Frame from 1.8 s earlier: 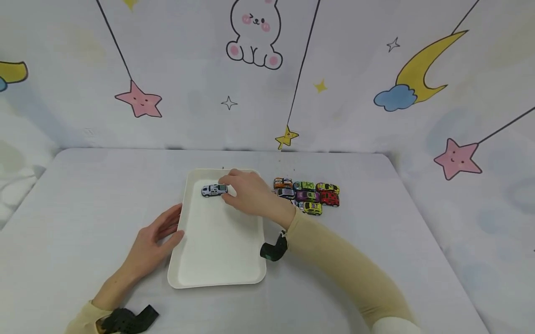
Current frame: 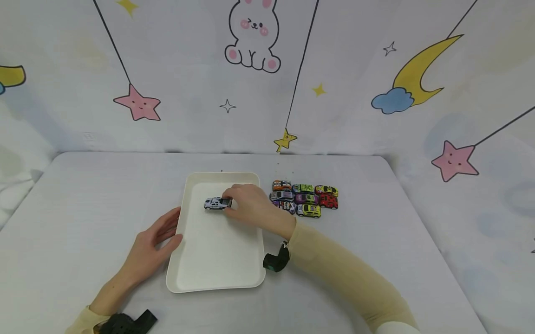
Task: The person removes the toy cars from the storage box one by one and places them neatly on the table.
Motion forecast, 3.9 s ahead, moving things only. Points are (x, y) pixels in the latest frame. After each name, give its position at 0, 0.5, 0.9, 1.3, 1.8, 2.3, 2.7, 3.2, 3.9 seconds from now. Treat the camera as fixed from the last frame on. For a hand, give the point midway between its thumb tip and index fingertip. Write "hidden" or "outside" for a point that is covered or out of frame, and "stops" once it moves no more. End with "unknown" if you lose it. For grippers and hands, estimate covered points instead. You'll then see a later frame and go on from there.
white and blue toy car: (217, 203) (237, 200) (258, 203) (267, 205) (287, 205) (323, 209) (333, 212) stops
right hand: (225, 205) (245, 203) (267, 207) (277, 209) (298, 210) (333, 214) (344, 218) stops

